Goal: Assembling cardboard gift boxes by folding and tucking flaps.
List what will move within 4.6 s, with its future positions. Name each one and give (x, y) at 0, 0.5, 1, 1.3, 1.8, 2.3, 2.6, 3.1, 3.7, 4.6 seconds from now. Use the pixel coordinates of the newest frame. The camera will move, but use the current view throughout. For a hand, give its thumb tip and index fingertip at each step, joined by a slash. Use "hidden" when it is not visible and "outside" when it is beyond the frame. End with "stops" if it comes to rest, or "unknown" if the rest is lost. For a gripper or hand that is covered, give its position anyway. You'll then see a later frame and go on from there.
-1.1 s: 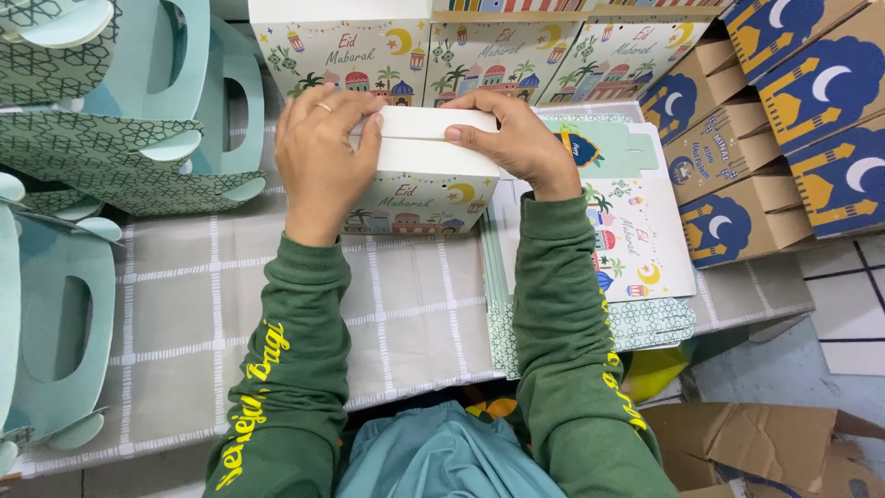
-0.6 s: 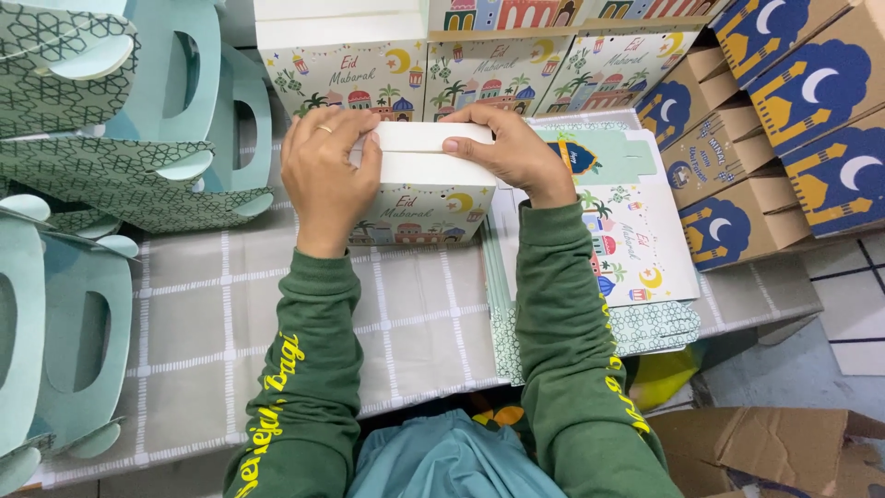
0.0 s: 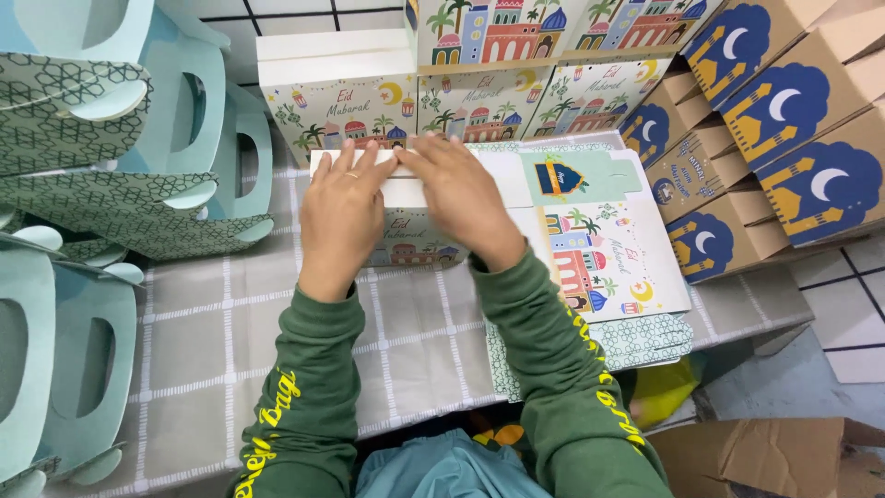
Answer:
assembled white Eid Mubarak gift box: (397, 208) (391, 209) (393, 208) (395, 209) (394, 209) (388, 211) (386, 210) (370, 180) (373, 180) (407, 237)
left hand: (372, 180)/(395, 163) (357, 176)/(350, 147) (347, 173)/(347, 144) (341, 166)/(364, 152) (325, 168)/(340, 145) (321, 176)/(337, 154) (334, 223)/(305, 153) (301, 221)/(333, 204) (352, 251)/(354, 202) (374, 199)/(369, 162)
right hand: (424, 173)/(393, 159) (379, 227)/(381, 152) (387, 216)/(366, 174) (397, 213)/(373, 193) (415, 204)/(406, 184) (388, 235)/(396, 143) (391, 224)/(382, 151) (435, 176)/(428, 117) (432, 159)/(430, 129) (413, 213)/(367, 165)

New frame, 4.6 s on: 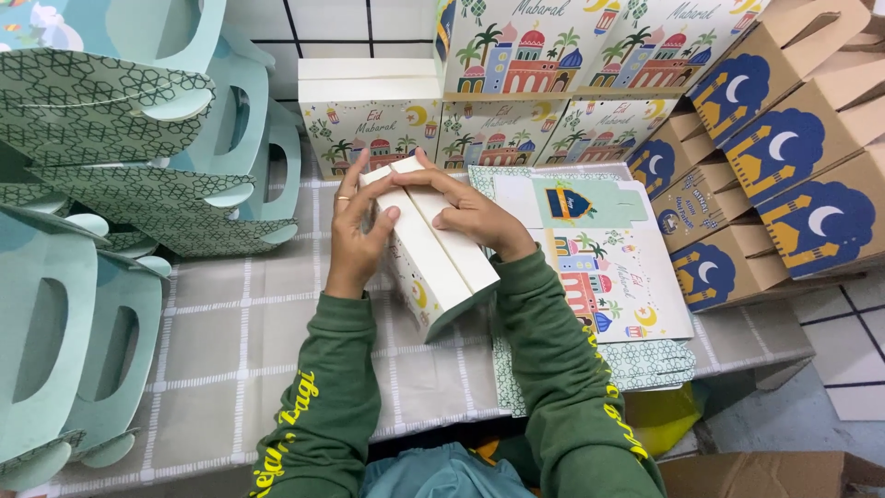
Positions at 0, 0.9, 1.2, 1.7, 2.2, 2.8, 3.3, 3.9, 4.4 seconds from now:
assembled white Eid Mubarak gift box: (426, 246) (432, 249) (424, 238) (411, 217) (408, 207) (410, 197) (394, 198) (394, 188) (416, 165)
left hand: (398, 209)/(395, 175) (398, 211)/(415, 192) (389, 213)/(380, 167) (344, 215)/(365, 188) (414, 257)/(368, 186) (412, 231)/(354, 182) (368, 233)/(296, 164) (359, 235)/(318, 174) (380, 259)/(305, 158)
right hand: (434, 223)/(394, 177) (439, 216)/(411, 155) (435, 201)/(425, 155) (461, 173)/(452, 150) (461, 168)/(458, 141) (467, 175)/(469, 138) (438, 199)/(446, 163) (447, 190)/(463, 146) (472, 193)/(476, 154)

